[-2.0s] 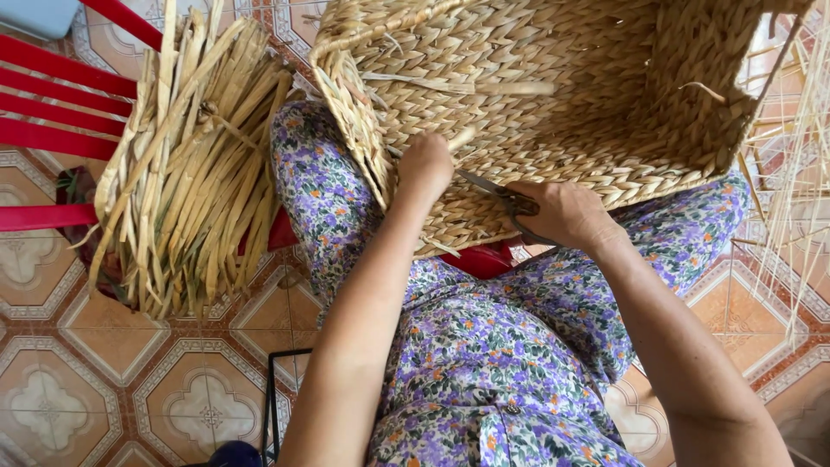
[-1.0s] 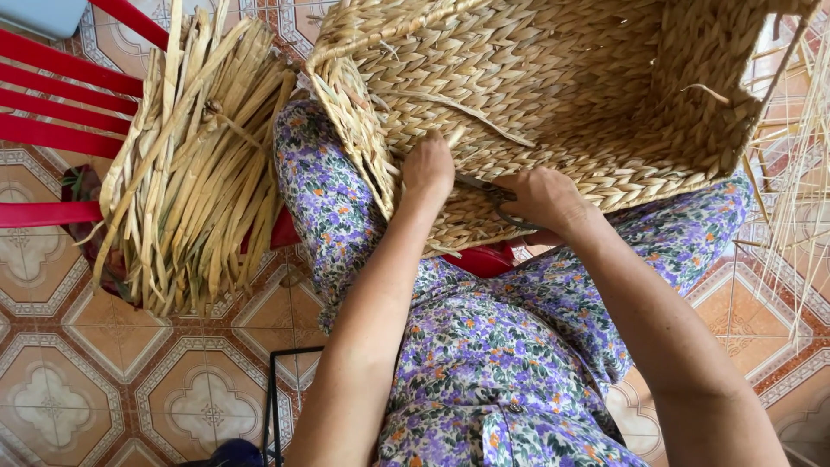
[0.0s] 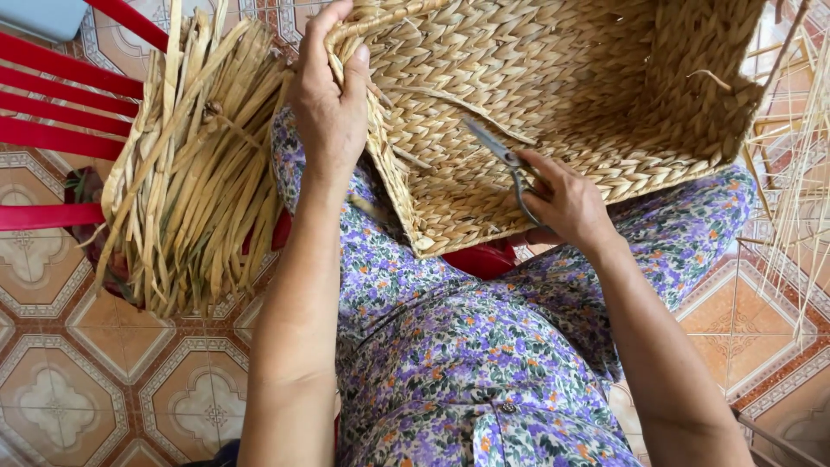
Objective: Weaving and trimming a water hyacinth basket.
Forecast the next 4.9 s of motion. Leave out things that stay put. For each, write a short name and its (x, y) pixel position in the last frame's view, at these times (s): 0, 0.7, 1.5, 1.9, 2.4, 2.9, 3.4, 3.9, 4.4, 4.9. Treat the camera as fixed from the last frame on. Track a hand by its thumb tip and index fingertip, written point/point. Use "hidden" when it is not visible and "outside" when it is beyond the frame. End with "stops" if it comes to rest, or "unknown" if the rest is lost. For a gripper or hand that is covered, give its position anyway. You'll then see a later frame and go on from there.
woven water hyacinth basket: (551, 97) (552, 74) (542, 70) (541, 76) (553, 72) (544, 73) (537, 73) (536, 71) (536, 72) (528, 65)
metal scissors: (514, 163) (585, 209) (582, 217) (572, 216) (517, 203) (515, 200) (600, 180) (573, 156) (559, 156) (669, 207)
left hand: (364, 48)/(347, 10) outside (491, 161)/(497, 155) (489, 161)/(482, 164) (491, 165)/(484, 166) (493, 160)/(487, 162) (533, 123)/(537, 116) (533, 120)/(528, 120) (532, 120)/(530, 118) (528, 118)/(530, 108)
right hand: (523, 198)/(524, 156) (591, 243)/(599, 201) (582, 248)/(592, 207) (574, 248)/(589, 206) (518, 230)/(526, 185) (517, 227)/(525, 187) (587, 214)/(618, 170) (565, 185)/(583, 142) (554, 176)/(562, 144) (638, 254)/(688, 205)

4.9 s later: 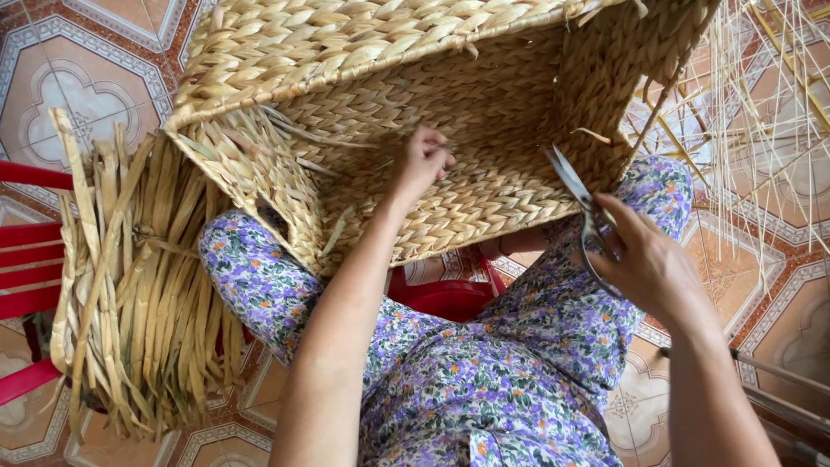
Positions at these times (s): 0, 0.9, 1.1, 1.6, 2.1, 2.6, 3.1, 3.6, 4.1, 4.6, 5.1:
woven water hyacinth basket: (428, 104) (419, 110) (417, 111) (417, 111) (419, 115) (408, 123) (412, 118) (414, 113) (405, 114) (406, 112) (415, 109)
metal scissors: (587, 208) (562, 226) (573, 222) (536, 200) (523, 204) (548, 198) (534, 179) (563, 182) (585, 222) (548, 197) (575, 253)
left hand: (444, 151)/(443, 141) (510, 149)/(507, 149) (477, 155)/(477, 150) (495, 162)/(493, 165) (500, 161)/(498, 163) (508, 146)/(506, 137) (501, 132)/(496, 133) (494, 118)/(494, 127) (542, 169)/(541, 162) (528, 159)/(524, 162) (479, 188)/(486, 180)
right hand: (572, 259)/(604, 201) (570, 263)/(579, 222) (573, 271)/(590, 216) (534, 240)/(551, 190) (523, 232)/(531, 189) (541, 243)/(568, 187) (521, 210)/(539, 160) (564, 217)/(580, 171) (582, 276)/(605, 222) (541, 235)/(568, 188) (585, 293)/(596, 248)

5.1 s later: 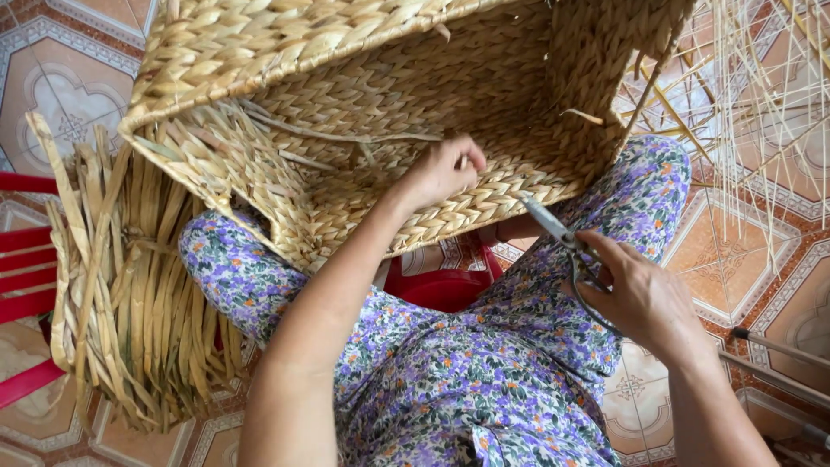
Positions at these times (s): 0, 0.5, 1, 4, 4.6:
woven water hyacinth basket: (402, 97) (401, 93) (408, 94) (356, 99) (356, 77)
metal scissors: (571, 243) (533, 234) (575, 233) (502, 196) (500, 197)
left hand: (471, 178)/(478, 169) (490, 190)/(483, 192) (420, 175)/(420, 179) (464, 62)/(473, 51) (465, 118)/(452, 107)
right hand: (581, 284)/(592, 237) (537, 279)/(547, 226) (587, 268)/(590, 223) (509, 233)/(514, 192) (507, 235)/(512, 192)

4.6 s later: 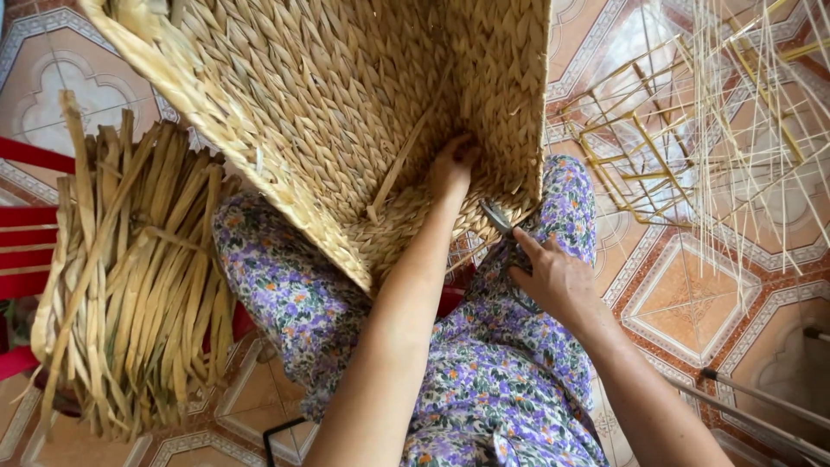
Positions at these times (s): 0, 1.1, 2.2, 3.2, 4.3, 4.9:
woven water hyacinth basket: (376, 104) (377, 106) (379, 118) (371, 124) (397, 135) (402, 138)
metal scissors: (510, 232) (494, 179) (478, 186) (510, 217) (496, 232) (474, 232)
left hand: (478, 152)/(466, 140) (473, 149)/(471, 145) (447, 162)/(448, 162) (479, 175)/(475, 174) (443, 202)/(438, 203) (429, 190)/(426, 196)
right hand: (514, 269)/(521, 228) (509, 202)/(508, 181) (479, 211)/(487, 176) (509, 252)/(522, 206) (503, 261)/(503, 216) (486, 258)/(475, 218)

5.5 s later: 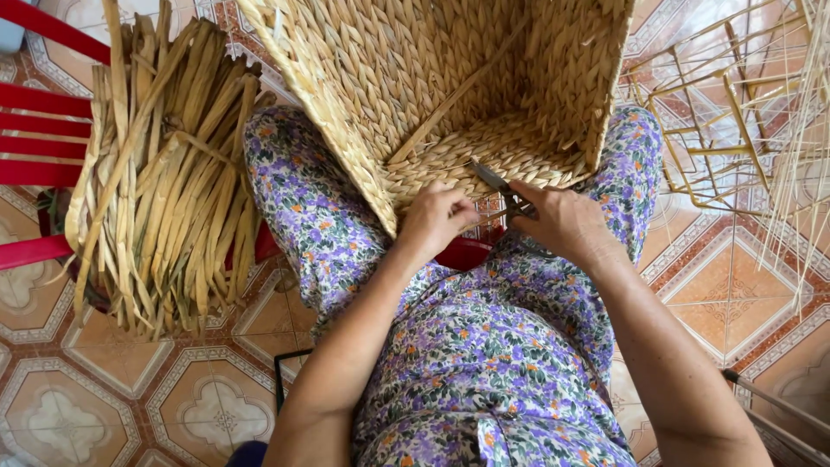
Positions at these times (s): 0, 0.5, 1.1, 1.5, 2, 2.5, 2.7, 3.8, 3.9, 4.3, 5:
woven water hyacinth basket: (454, 84) (449, 90) (453, 98) (449, 102) (451, 101) (453, 99) (452, 97) (445, 100) (447, 99) (450, 99) (439, 90)
metal scissors: (508, 193) (522, 223) (516, 223) (516, 226) (511, 240) (493, 245) (495, 245) (576, 221) (577, 219) (557, 211) (549, 212)
left hand: (477, 225)/(469, 213) (446, 189)/(440, 201) (434, 183)/(438, 190) (441, 224)/(440, 206) (439, 214)/(434, 217) (445, 215)/(439, 219) (444, 215)/(439, 220) (509, 202)/(497, 195) (510, 200)/(498, 198) (512, 189)/(502, 189) (428, 158)/(429, 140)
right hand: (514, 224)/(514, 179) (531, 260)/(524, 211) (523, 260)/(517, 215) (532, 259)/(522, 215) (533, 275)/(509, 225) (506, 277)/(490, 224) (506, 277)/(496, 230) (580, 264)/(584, 213) (585, 264)/(588, 213) (567, 251)/(566, 200) (560, 245)/(556, 201)

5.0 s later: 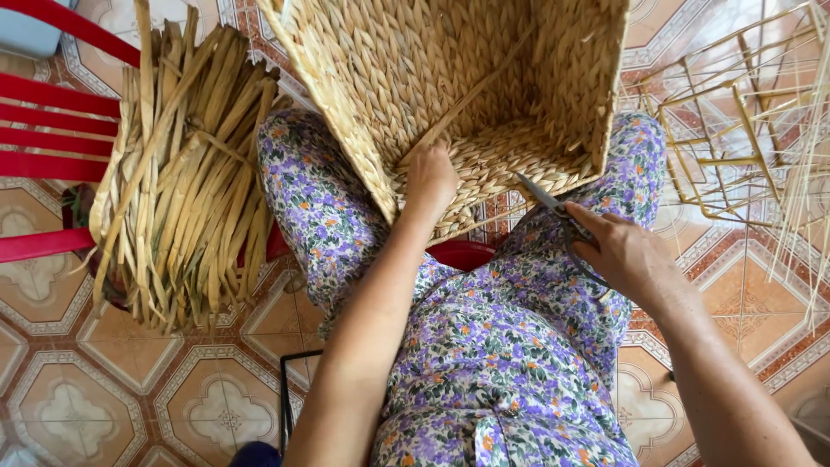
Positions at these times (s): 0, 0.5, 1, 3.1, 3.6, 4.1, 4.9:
woven water hyacinth basket: (454, 88) (444, 88) (444, 86) hidden (524, 66) (500, 79) (496, 85)
metal scissors: (563, 213) (521, 200) (475, 184) (572, 198) (567, 198) (575, 194) (576, 215)
left hand: (441, 157)/(442, 139) (426, 161)/(434, 171) (426, 154)/(429, 162) unknown
right hand: (573, 246)/(570, 202) (526, 229)/(522, 185) (481, 210)/(475, 170) (570, 230)/(577, 187) (573, 231)/(577, 191) (577, 232)/(581, 191) (578, 259)/(579, 209)

